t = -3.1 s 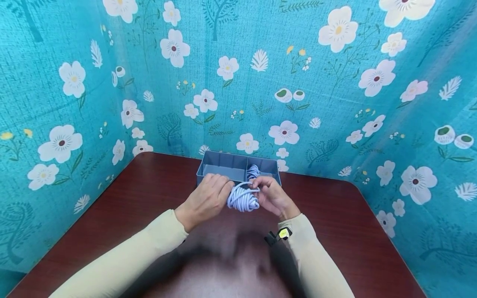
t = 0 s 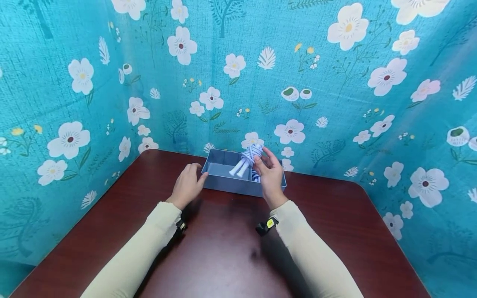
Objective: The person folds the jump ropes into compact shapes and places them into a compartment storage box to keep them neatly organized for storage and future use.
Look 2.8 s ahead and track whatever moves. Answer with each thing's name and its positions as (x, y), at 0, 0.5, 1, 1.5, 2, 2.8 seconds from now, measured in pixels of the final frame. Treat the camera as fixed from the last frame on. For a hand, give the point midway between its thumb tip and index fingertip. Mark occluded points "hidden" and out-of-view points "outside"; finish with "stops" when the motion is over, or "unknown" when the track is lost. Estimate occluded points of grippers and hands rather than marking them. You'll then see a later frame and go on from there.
bundled pale blue jump rope: (248, 159) (243, 156) (237, 155) (224, 154) (219, 161) (215, 166)
right hand: (264, 152) (256, 148) (249, 148) (234, 147) (228, 154) (222, 163)

